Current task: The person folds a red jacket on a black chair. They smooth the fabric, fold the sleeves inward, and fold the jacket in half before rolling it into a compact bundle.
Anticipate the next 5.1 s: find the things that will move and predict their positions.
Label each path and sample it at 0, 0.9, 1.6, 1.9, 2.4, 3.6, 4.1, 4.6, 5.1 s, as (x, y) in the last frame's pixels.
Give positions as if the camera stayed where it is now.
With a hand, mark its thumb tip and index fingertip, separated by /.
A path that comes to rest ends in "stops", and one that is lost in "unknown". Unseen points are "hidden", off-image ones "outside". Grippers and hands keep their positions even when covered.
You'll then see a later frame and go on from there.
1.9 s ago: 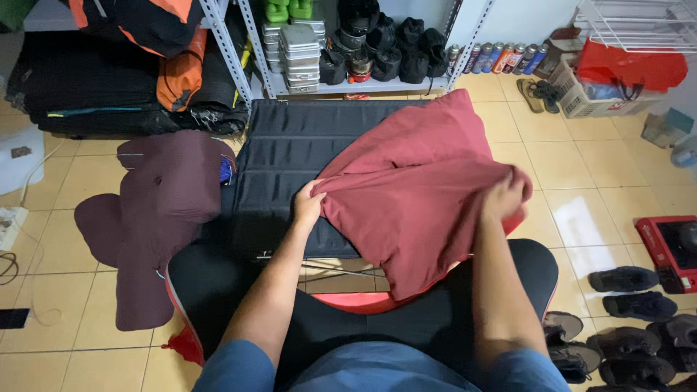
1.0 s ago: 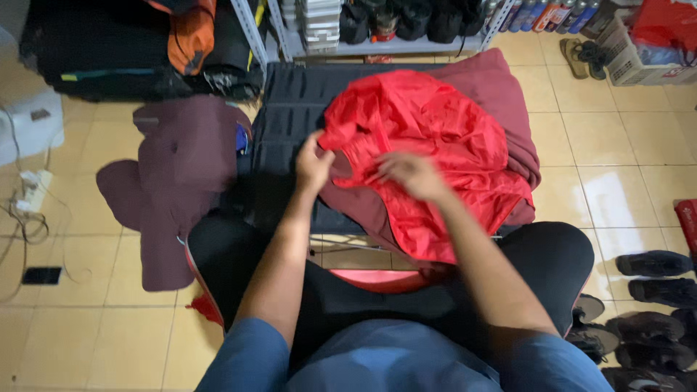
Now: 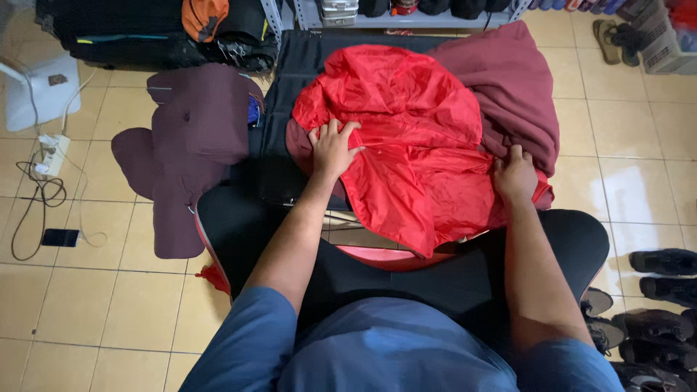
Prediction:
red jacket with maroon lining: (419, 142) (421, 126) (413, 134) (416, 134) (406, 113) stops
left hand: (367, 151)/(363, 124) (353, 145)/(318, 115) (324, 140)/(274, 99) (351, 230)/(371, 170) (276, 141)/(280, 99) (296, 154)/(294, 124) (299, 172)/(304, 129) (296, 138)/(295, 116) (299, 159)/(300, 131)
right hand: (495, 159)/(510, 153) (328, 90)/(305, 44) (462, 166)/(475, 156) (490, 97)/(499, 110) (471, 179)/(468, 146) (403, 177)/(406, 139) (530, 166)/(541, 155) (443, 110)/(446, 104) (491, 111)/(475, 118)

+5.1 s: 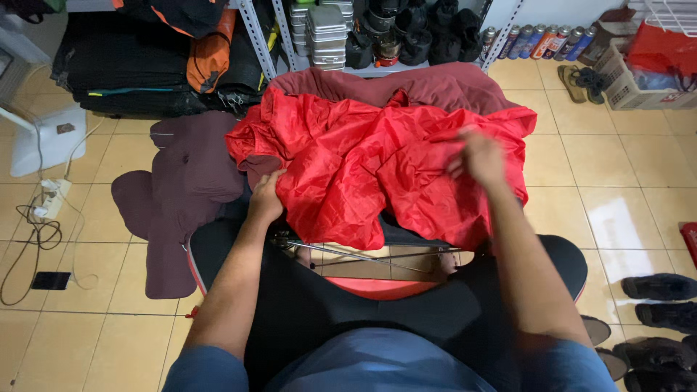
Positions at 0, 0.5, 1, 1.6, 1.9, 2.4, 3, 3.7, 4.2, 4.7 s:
red jacket with maroon lining: (381, 150) (380, 149) (385, 153) (386, 142) (388, 140) (381, 155) (374, 130) (361, 144) (361, 148) (369, 150)
left hand: (288, 195)/(289, 169) (287, 199)/(285, 169) (290, 199)/(288, 178) (299, 190)/(289, 170) (294, 185)/(288, 167) (294, 186)/(290, 166) (288, 194)/(290, 170) (283, 216)/(284, 165) (294, 160)/(295, 154) (269, 190)/(263, 155)
right hand: (458, 145)/(446, 152) (474, 110)/(514, 99) (501, 84)/(508, 71) (336, 82)/(329, 78) (366, 124)/(363, 92) (503, 131)/(526, 114) (412, 22)/(420, 9) (421, 151)/(423, 143) (429, 154)/(425, 158) (491, 207)/(493, 199)

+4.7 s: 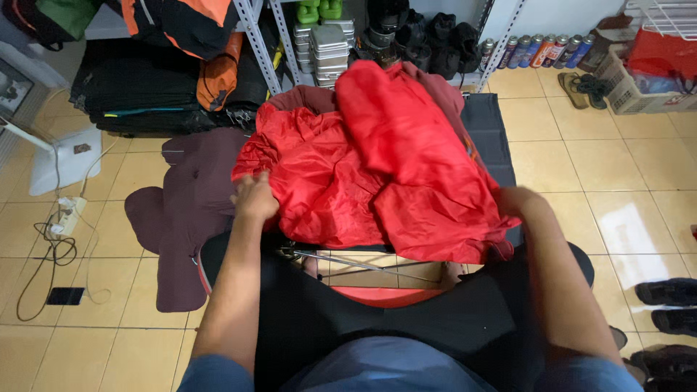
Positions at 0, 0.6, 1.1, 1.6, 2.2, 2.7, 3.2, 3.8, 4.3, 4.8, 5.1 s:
red jacket with maroon lining: (370, 163) (368, 172) (396, 162) (395, 170) (397, 170) (386, 156) (395, 158) (385, 145) (385, 151) (366, 143) (356, 143)
left hand: (274, 204)/(268, 170) (301, 195)/(303, 170) (263, 178)/(232, 135) (312, 213)/(330, 211) (279, 181)/(288, 163) (293, 157)/(294, 156) (330, 208)/(347, 196) (246, 137)/(249, 122) (376, 194)/(383, 180) (277, 163)/(267, 142) (335, 189)/(322, 131)
right hand: (492, 217)/(495, 209) (444, 198)/(435, 192) (527, 151)/(528, 162) (482, 228)/(477, 213) (539, 195)/(546, 185) (534, 161)/(555, 149) (484, 227)/(470, 203) (505, 141)/(502, 140) (406, 151)/(397, 143) (449, 196)/(479, 157) (439, 165)/(446, 171)

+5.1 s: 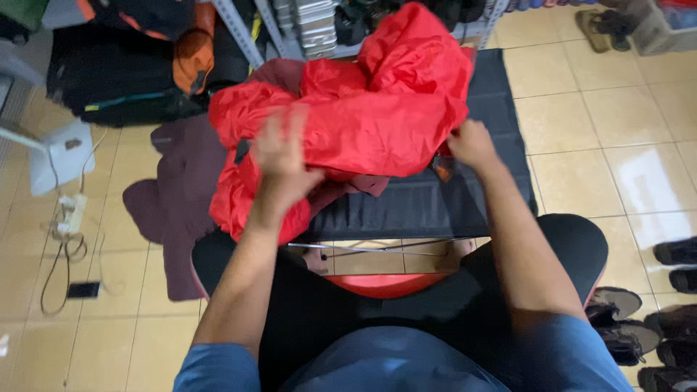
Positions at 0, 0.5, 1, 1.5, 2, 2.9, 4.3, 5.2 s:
red jacket with maroon lining: (343, 120) (349, 125) (348, 121) (341, 115) (337, 129) (330, 77) (347, 139) (357, 138)
left hand: (323, 176)/(299, 112) (399, 192)/(396, 180) (360, 179)/(349, 159) (296, 161)/(290, 143) (304, 156)/(304, 144) (375, 100)/(374, 102) (484, 187)/(490, 170) (479, 191)/(479, 179)
right hand: (439, 134)/(449, 141) (432, 144)/(432, 160) (390, 158)/(388, 167) (412, 177)/(408, 169) (388, 201)/(379, 206) (337, 193)/(341, 185) (474, 193)/(481, 179) (497, 176)/(506, 170)

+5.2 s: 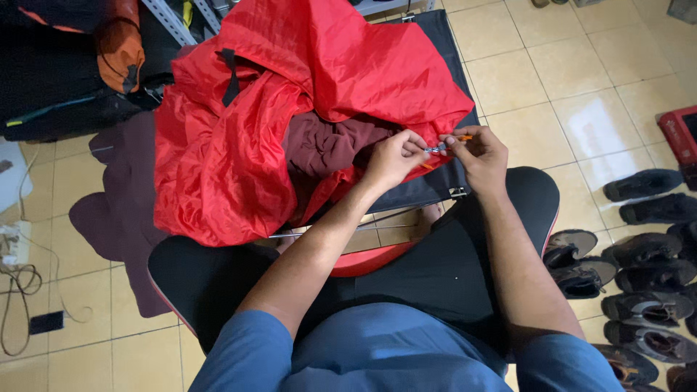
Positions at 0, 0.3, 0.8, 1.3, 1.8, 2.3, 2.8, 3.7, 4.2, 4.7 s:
red jacket with maroon lining: (305, 120) (310, 116) (308, 117) (308, 115) (298, 116) (314, 114) (312, 114) (319, 118) (321, 121) (325, 121)
left hand: (433, 158)/(432, 146) (424, 147)/(427, 142) (415, 156)/(419, 148) (345, 151)/(351, 149) (357, 146)/(360, 138) (319, 151)/(321, 142) (348, 160)/(348, 147) (340, 177)/(334, 167) (333, 173)/(343, 149) (350, 182)/(340, 171)
right hand: (449, 140)/(457, 132) (448, 145)/(452, 138) (446, 162)/(445, 157) (492, 119)/(494, 113) (385, 150)/(385, 137) (463, 129)/(462, 125) (367, 169)/(369, 146) (350, 185)/(350, 173) (351, 191)/(352, 164) (379, 143)/(377, 142)

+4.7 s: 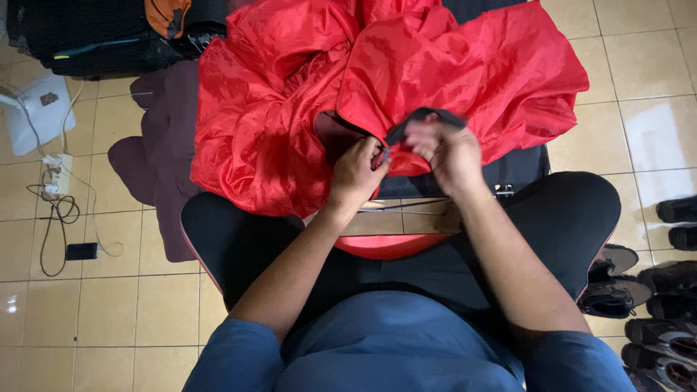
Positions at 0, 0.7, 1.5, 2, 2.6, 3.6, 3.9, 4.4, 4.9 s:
red jacket with maroon lining: (376, 96) (381, 92) (373, 85) (362, 42) (375, 66) (380, 67) (400, 56) (379, 72) (401, 73)
left hand: (391, 164)/(383, 151) (371, 141)/(366, 148) (348, 147)/(339, 105) (234, 33)/(228, 10) (373, 167)/(351, 131) (395, 88)/(375, 94) (365, 61)/(341, 62) (424, 190)/(400, 146) (373, 99)/(372, 80)
right hand: (431, 127)/(429, 126) (391, 150)/(395, 145) (439, 141)/(442, 142) (579, 100)/(585, 96) (601, 82)/(586, 76) (635, 93)/(609, 93) outside (593, 89)/(583, 101) (662, 72)/(663, 79)

